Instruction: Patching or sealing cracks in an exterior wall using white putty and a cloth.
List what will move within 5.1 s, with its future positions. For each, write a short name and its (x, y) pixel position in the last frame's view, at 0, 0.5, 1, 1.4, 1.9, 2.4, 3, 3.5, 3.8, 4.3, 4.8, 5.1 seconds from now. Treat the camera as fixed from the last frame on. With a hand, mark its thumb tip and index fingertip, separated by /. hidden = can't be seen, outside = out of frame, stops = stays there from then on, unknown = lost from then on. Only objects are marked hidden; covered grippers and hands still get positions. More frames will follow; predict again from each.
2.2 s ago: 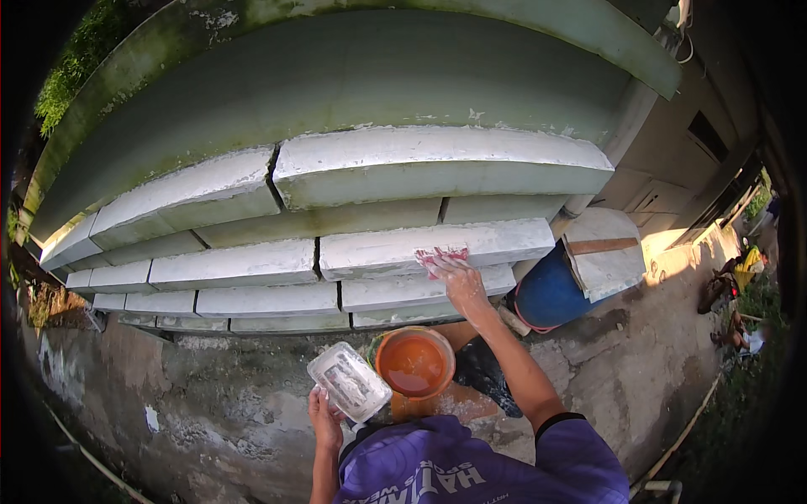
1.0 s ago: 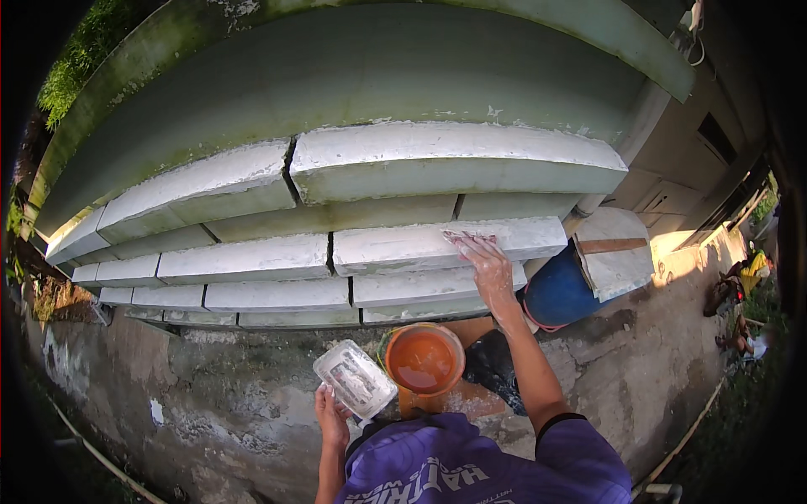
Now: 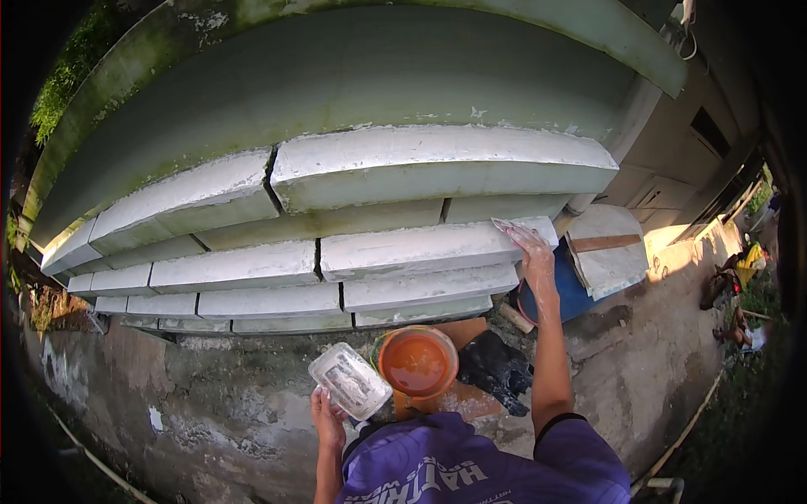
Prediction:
clear plastic putty container: (351, 382) (352, 380) (350, 378) (346, 379) (347, 379) (339, 381) (336, 384) (339, 377) (354, 366) (398, 356) (411, 362) (406, 371)
pink flat putty scraper: (516, 232) (497, 233) (464, 241) (452, 240) (428, 256) (395, 274) (368, 267) (384, 255) (384, 298) (417, 359) (425, 362) (419, 373)
left hand: (323, 392)/(324, 385) (324, 390)/(326, 385) (322, 390)/(323, 384) (318, 392)/(319, 384) (321, 391)/(321, 384) (314, 393)/(316, 385) (310, 395)/(313, 389) (311, 391)/(313, 385) (329, 380)/(327, 373) (374, 375)/(362, 362) (390, 380)/(384, 369) (379, 385)/(375, 373)
right hand: (522, 253)/(509, 236) (506, 255)/(490, 240) (473, 261)/(456, 251) (454, 266)/(433, 249) (426, 278)/(408, 263) (396, 293)/(381, 278) (374, 284)/(355, 273) (382, 278)/(364, 261) (403, 309)/(396, 297) (429, 354)/(425, 343) (439, 358)/(431, 338) (432, 366)/(424, 348)

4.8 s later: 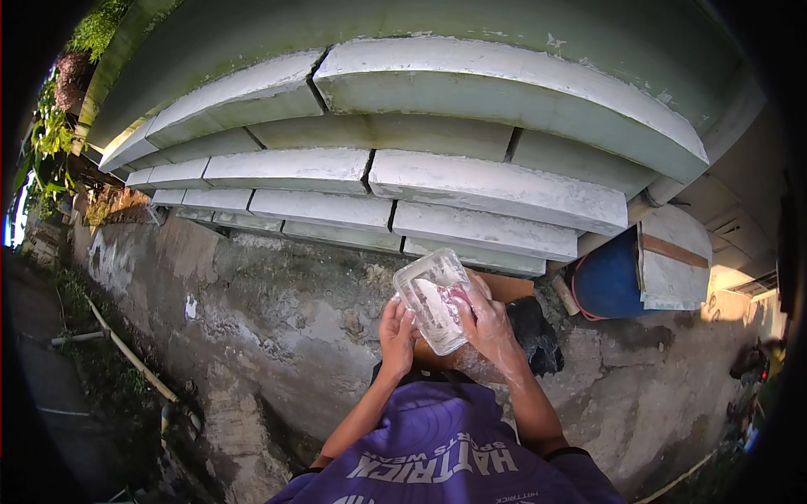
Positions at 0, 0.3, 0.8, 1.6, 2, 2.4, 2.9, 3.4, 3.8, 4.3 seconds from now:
clear plastic putty container: (436, 300) (427, 308) (416, 308) (420, 315) (440, 308) (452, 309) (460, 314) (449, 311) (443, 304) (437, 309)
pink flat putty scraper: (446, 304) (436, 313) (409, 322) (406, 330) (443, 323) (470, 325) (470, 332) (462, 327) (452, 323) (449, 311)
left hand: (408, 311)/(407, 298) (394, 313)/(395, 299) (385, 314)/(387, 296) (388, 321)/(391, 299) (410, 322)/(407, 300) (426, 327)/(416, 306) (432, 336)/(415, 312) (423, 331)/(406, 307) (418, 326)/(401, 303) (416, 327)/(398, 301)
right hand: (463, 305)/(461, 280) (452, 310)/(450, 288) (418, 324)/(420, 308) (414, 331)/(418, 312) (451, 323)/(454, 307) (484, 324)/(485, 309) (484, 339)/(484, 322) (478, 327)/(477, 303) (463, 323)/(467, 302) (459, 307)/(465, 290)

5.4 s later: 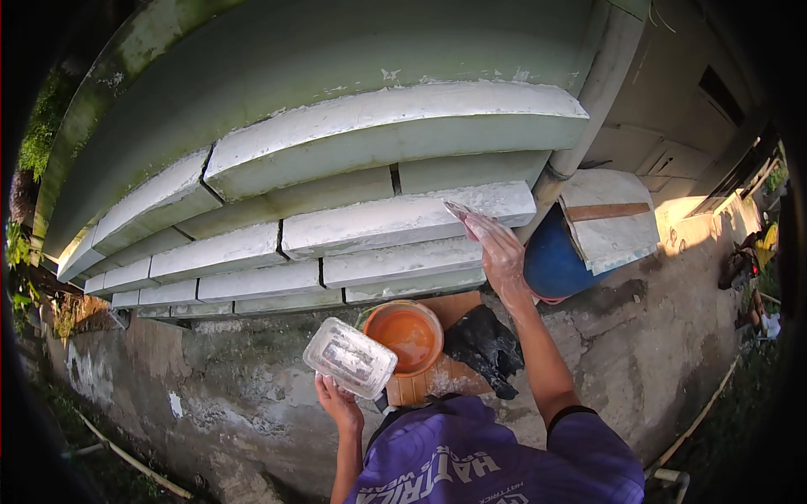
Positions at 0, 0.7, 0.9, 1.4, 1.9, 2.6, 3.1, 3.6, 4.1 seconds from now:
clear plastic putty container: (351, 358) (359, 361) (354, 366) (351, 367) (344, 365) (357, 360) (360, 359) (362, 352) (363, 338)
pink flat putty scraper: (469, 219) (473, 201) (460, 234) (452, 234) (445, 227) (486, 207) (491, 221) (481, 222) (395, 344)
left hand: (325, 376)/(324, 367) (336, 382)/(332, 374) (335, 385)/(329, 377) (330, 386)/(327, 378) (323, 386)/(321, 379) (333, 378)/(327, 371) (339, 377)/(333, 369) (340, 371)/(335, 362) (345, 360)/(332, 347)
right hand: (485, 241)/(474, 222) (481, 220)/(465, 204) (479, 243)/(459, 230) (471, 239)/(451, 224) (455, 243)/(436, 229) (490, 222)/(474, 208) (502, 237)/(483, 220) (491, 237)/(476, 224) (406, 336)/(400, 322)

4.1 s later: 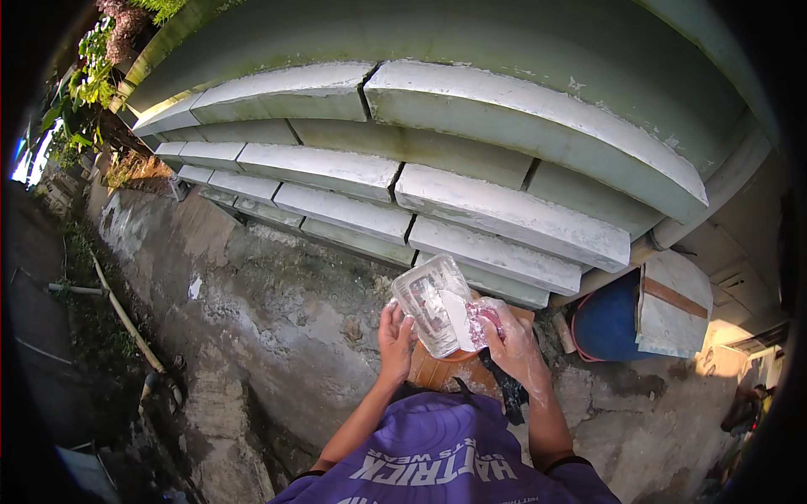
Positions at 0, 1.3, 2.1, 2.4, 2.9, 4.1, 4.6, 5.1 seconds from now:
clear plastic putty container: (435, 305) (436, 308) (434, 303) (435, 303) (415, 304) (426, 325) (444, 330) (435, 336)
pink flat putty scraper: (473, 323) (438, 310) (427, 308) (439, 309) (489, 290) (613, 242) (619, 241) (621, 243)
left hand: (408, 318)/(400, 300) (412, 315)/(402, 295) (407, 309)/(401, 291) (402, 307)/(400, 293) (383, 312)/(380, 298) (397, 331)/(393, 319) (410, 339)/(407, 327) (405, 346)/(399, 334)
right hand: (487, 320)/(486, 305) (454, 299)/(451, 289) (441, 302)/(444, 290) (451, 301)/(456, 289) (501, 294)/(509, 282) (614, 258)/(611, 237) (614, 257)/(611, 242) (615, 261)/(615, 249)

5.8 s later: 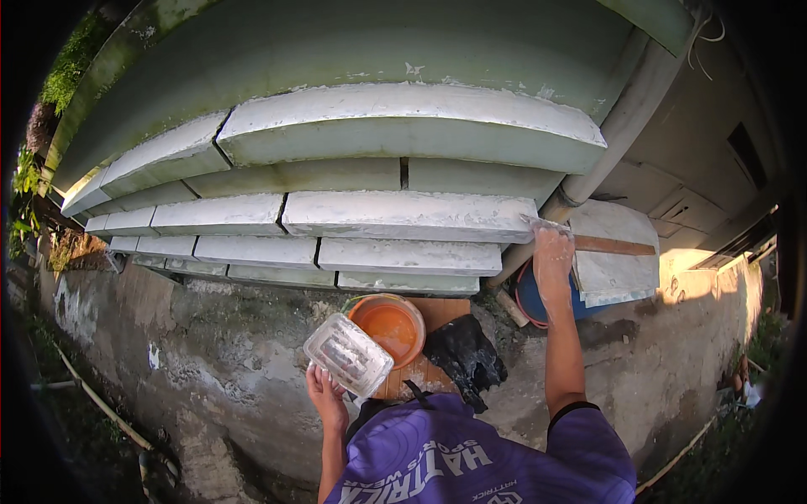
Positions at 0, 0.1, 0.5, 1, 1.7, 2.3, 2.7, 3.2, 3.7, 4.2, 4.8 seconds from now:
pink flat putty scraper: (546, 227) (545, 209) (518, 208) (509, 207) (490, 233) (502, 208) (494, 216) (537, 227) (534, 226) (510, 230) (491, 208)
right hand: (537, 237)/(536, 227) (535, 227)/(534, 217) (517, 231)/(510, 222) (504, 228)/(497, 210) (499, 248)/(482, 230) (495, 234)/(484, 213) (501, 240)/(484, 221) (547, 235)/(535, 225) (544, 237)/(531, 222) (524, 246)/(507, 227) (495, 228)/(484, 215)

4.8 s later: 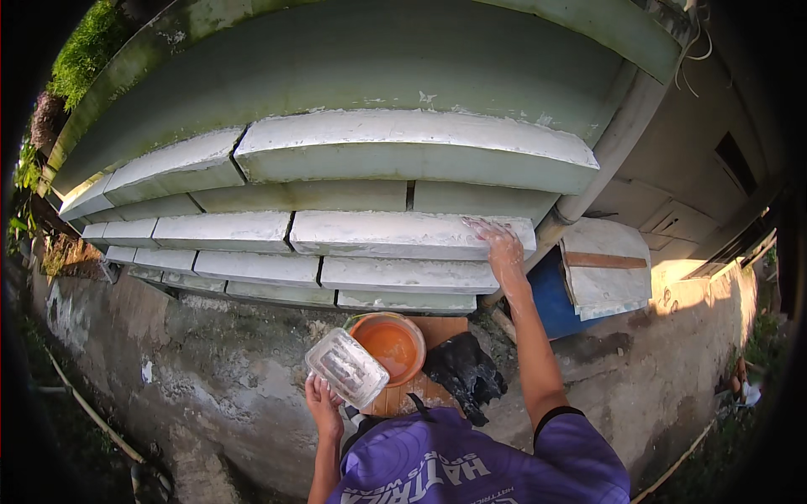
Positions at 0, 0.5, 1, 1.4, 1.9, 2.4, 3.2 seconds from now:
clear plastic putty container: (347, 368) (349, 370) (352, 365) (360, 363) (361, 363) (361, 361) (332, 355)
pink flat putty scraper: (487, 228) (491, 243) (498, 250) (517, 232) (504, 229) (492, 227) (383, 329)
left hand: (320, 380)/(318, 373) (324, 383)/(319, 374) (326, 379)/(321, 370) (333, 375)/(328, 368) (337, 376)/(331, 368) (337, 377)/(330, 368) (310, 376)/(304, 364)
right hand: (491, 247)/(480, 235) (490, 260)/(477, 240) (504, 270)/(490, 251) (524, 251)/(510, 231) (512, 247)/(499, 229) (499, 248)/(485, 230) (398, 330)/(397, 318)

